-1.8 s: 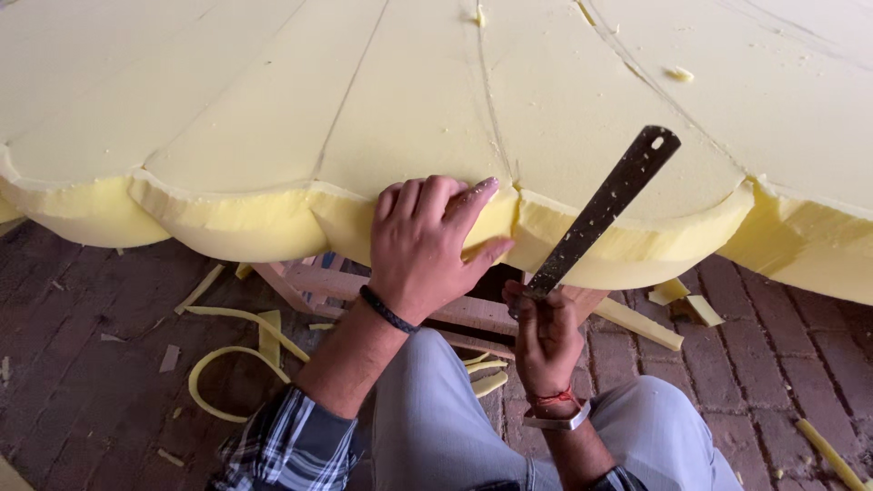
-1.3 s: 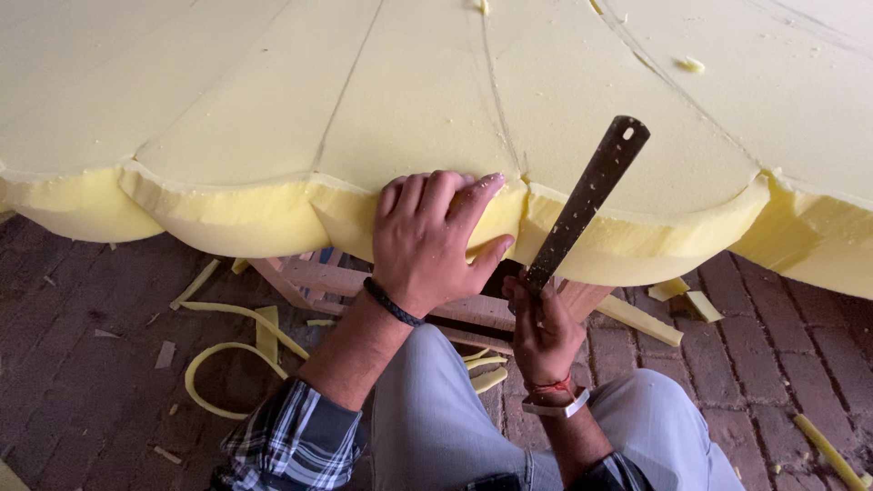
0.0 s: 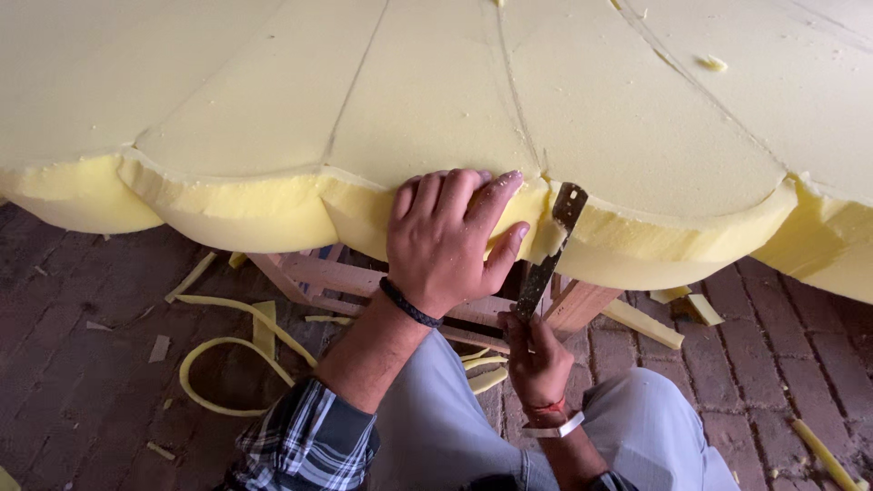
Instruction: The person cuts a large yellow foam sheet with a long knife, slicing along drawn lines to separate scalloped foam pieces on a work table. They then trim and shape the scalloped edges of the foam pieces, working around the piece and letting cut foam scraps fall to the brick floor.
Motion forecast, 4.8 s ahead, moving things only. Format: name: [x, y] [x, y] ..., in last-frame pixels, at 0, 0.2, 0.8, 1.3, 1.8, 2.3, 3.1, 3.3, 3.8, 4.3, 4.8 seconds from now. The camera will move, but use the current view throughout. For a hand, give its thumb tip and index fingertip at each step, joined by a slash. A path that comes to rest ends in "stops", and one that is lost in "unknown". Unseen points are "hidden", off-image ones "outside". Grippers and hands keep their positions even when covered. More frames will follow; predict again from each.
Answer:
long metal saw blade: [548, 254] [581, 195] [586, 216] [549, 187] [541, 183] [532, 216] [526, 250] [521, 257] [676, 162] [641, 90] [627, 119]
small yellow foam offcut: [548, 239] [548, 239] [548, 239] [548, 239] [548, 239] [548, 239] [548, 239] [548, 239] [543, 234] [523, 237] hidden
left hand: [521, 222]/[515, 170] [523, 223]/[513, 169] [522, 221]/[516, 168] [519, 222]/[516, 169] [513, 225]/[515, 170] [508, 218]/[515, 167] [508, 218]/[513, 167] [510, 219]/[513, 166] [521, 230]/[541, 185] [496, 239]/[515, 229] [498, 301]/[508, 273]
right hand: [513, 307]/[515, 297] [515, 297]/[520, 290] [526, 319]/[533, 299] [502, 291]/[511, 269] [497, 294]/[507, 272] [498, 290]/[508, 271] [498, 306]/[505, 298] [501, 326]/[503, 319] [580, 287]/[557, 252] [610, 216]/[569, 205] [578, 263]/[551, 246]

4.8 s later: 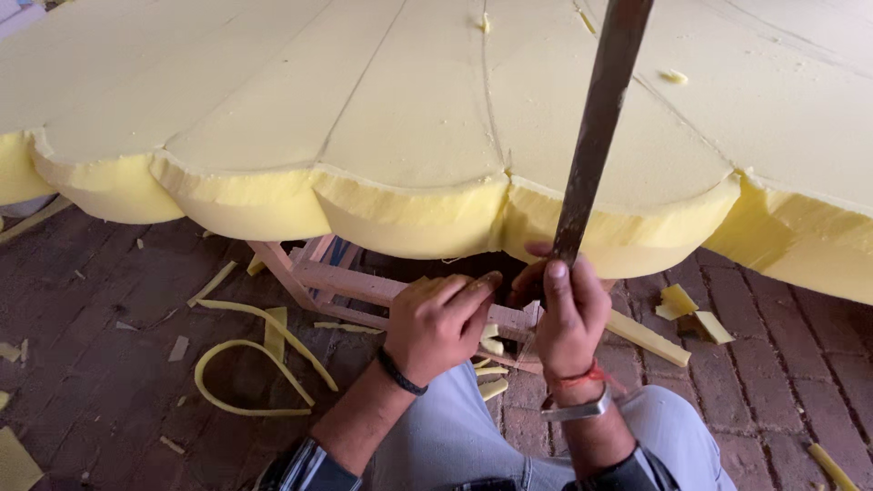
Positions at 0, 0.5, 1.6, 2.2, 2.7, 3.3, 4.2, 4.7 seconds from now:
long metal saw blade: [597, 130] [528, 213] [496, 173] [505, 208] [506, 225] [564, 216] [532, 218] [516, 257]
left hand: [483, 300]/[492, 273] [477, 242]/[475, 237] [474, 252]/[472, 249] [473, 255]/[474, 252] stops
right hand: [556, 264]/[533, 249] [504, 288]/[489, 262] [473, 286]/[466, 294] [481, 285]/[474, 292] [487, 287]/[479, 292] [527, 307]/[497, 294] [511, 296]/[490, 302] [508, 314]/[484, 322]

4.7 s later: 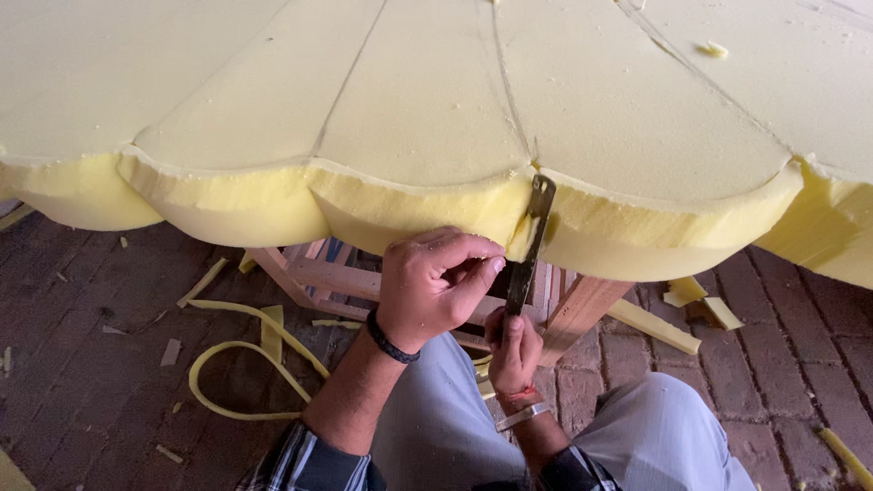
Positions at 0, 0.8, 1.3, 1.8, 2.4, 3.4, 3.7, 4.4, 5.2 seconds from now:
long metal saw blade: [528, 248] [524, 244] [585, 231] [698, 136] [725, 117] [556, 159] [604, 170] [695, 74] [661, 119]
thin yellow foam sliver: [520, 239] [515, 232] [488, 385] hidden hidden hidden hidden hidden hidden
left hand: [497, 255]/[495, 255] [516, 253]/[508, 215] [535, 225]/[532, 183] [515, 199]/[516, 142] [509, 208]/[512, 138] [519, 218]/[526, 132] [531, 196]/[521, 130] [516, 183]/[518, 146] [515, 201]/[519, 150]
right hand: [522, 311]/[495, 319] [523, 325]/[491, 325] [560, 320]/[525, 312] [532, 262]/[524, 240] [540, 240]/[531, 225] [511, 261]/[506, 262] [520, 265]/[510, 260] [550, 207]/[540, 201] [537, 237]/[535, 219]

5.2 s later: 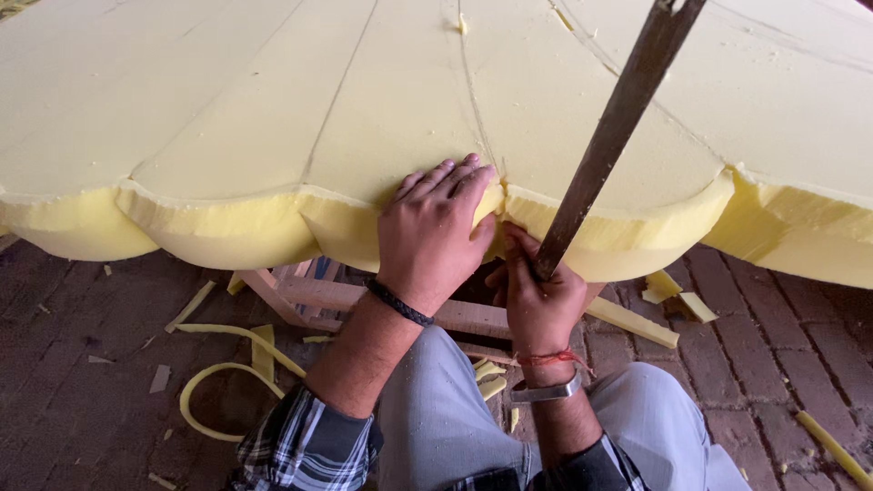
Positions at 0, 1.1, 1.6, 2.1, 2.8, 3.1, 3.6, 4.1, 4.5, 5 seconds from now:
long metal saw blade: [611, 136] [851, 149] [792, 188] [827, 291] [776, 274] [866, 174] [817, 101] outside [766, 69] outside
left hand: [487, 214]/[487, 169] [489, 243]/[490, 187] [467, 267]/[464, 219] [459, 285]/[454, 256] [606, 222]/[581, 163] [593, 224]/[574, 162] [578, 221]/[548, 188] [640, 93]/[610, 60] [619, 88]/[599, 50] [616, 94]/[597, 55]
right hand: [510, 246]/[507, 229] [694, 301]/[686, 266] [683, 317]/[672, 288] [792, 426]/[775, 393] [792, 418]/[783, 378] outside/[863, 270] outside/[856, 167] outside [810, 114]/[811, 114] [670, 30]/[666, 32]

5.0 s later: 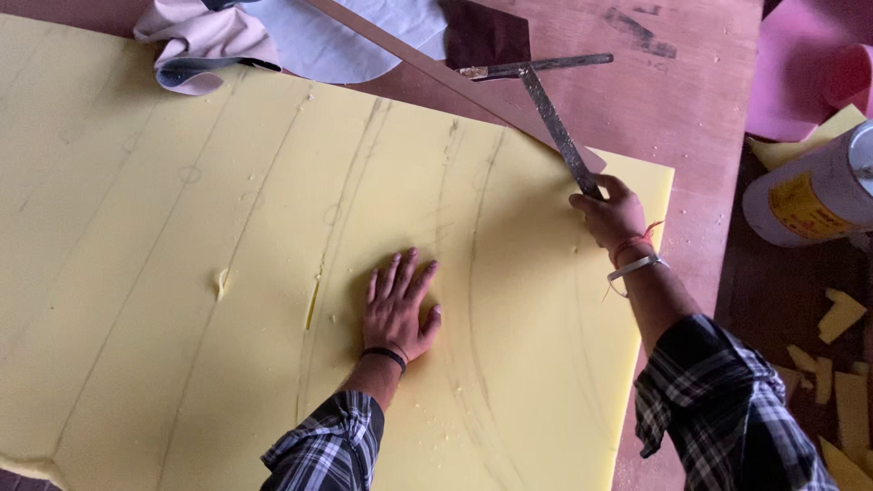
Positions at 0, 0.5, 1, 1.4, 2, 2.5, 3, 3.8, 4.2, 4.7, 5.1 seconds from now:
long metal saw blade: [559, 134] [510, 210] [511, 188] [511, 180] [509, 204] [504, 248] [504, 276] [504, 327] [506, 371] [509, 384] [523, 426]
left hand: [436, 309]/[432, 259] [439, 319]/[434, 270] [455, 322]/[448, 271] [461, 326]/[453, 273] [464, 326]/[456, 273] [469, 323]/[459, 270] [469, 317]/[461, 267] [468, 313]/[462, 263] [465, 308]/[457, 258] unknown
right hand: [574, 199]/[587, 183] [507, 280]/[510, 260] [494, 255]/[514, 227] [494, 248]/[509, 217] [495, 273]/[505, 243] [497, 318]/[507, 284] [499, 363]/[507, 328] [508, 430]/[513, 392] [513, 469]/[518, 422] outside/[531, 453] outside/[545, 479]

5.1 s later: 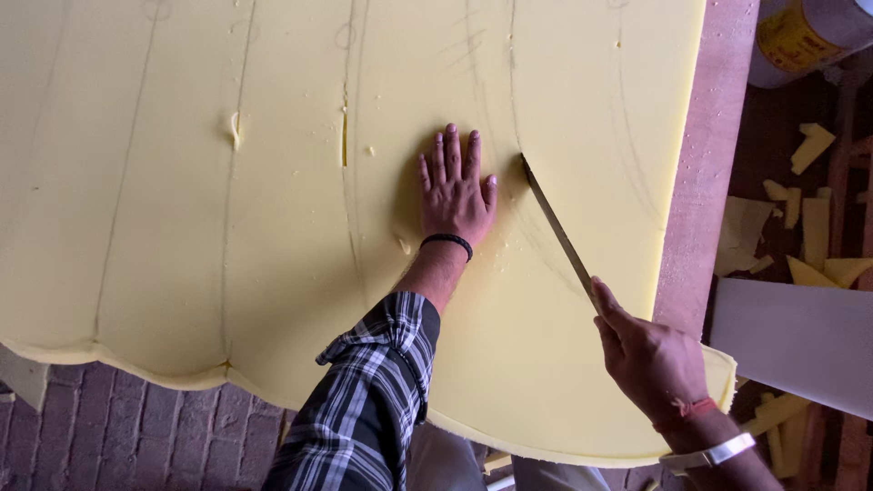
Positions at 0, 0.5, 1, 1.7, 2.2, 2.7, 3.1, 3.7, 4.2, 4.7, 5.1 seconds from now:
long metal saw blade: [561, 235] [565, 232] [580, 251] [609, 280] [619, 281] [638, 293] [641, 294] [660, 305] [697, 325] [584, 198] [546, 82]
left hand: [490, 177]/[470, 130] [498, 216]/[473, 171] [501, 218]/[477, 173] [520, 253]/[489, 214] [520, 253]/[488, 218] [522, 254]/[488, 221] [520, 254]/[485, 220] [518, 253]/[484, 221] [514, 258]/[480, 225] [523, 290]/[496, 235] [473, 136]/[449, 77]
right hand: [592, 316]/[586, 273] [616, 318]/[605, 277] [642, 342]/[628, 304] [681, 363]/[655, 320] [706, 350]/[683, 316] [725, 362]/[692, 315] [737, 361]/[706, 319] [763, 366]/[726, 327] [808, 400]/[777, 358] [612, 291]/[624, 239] [542, 179]/[565, 131]

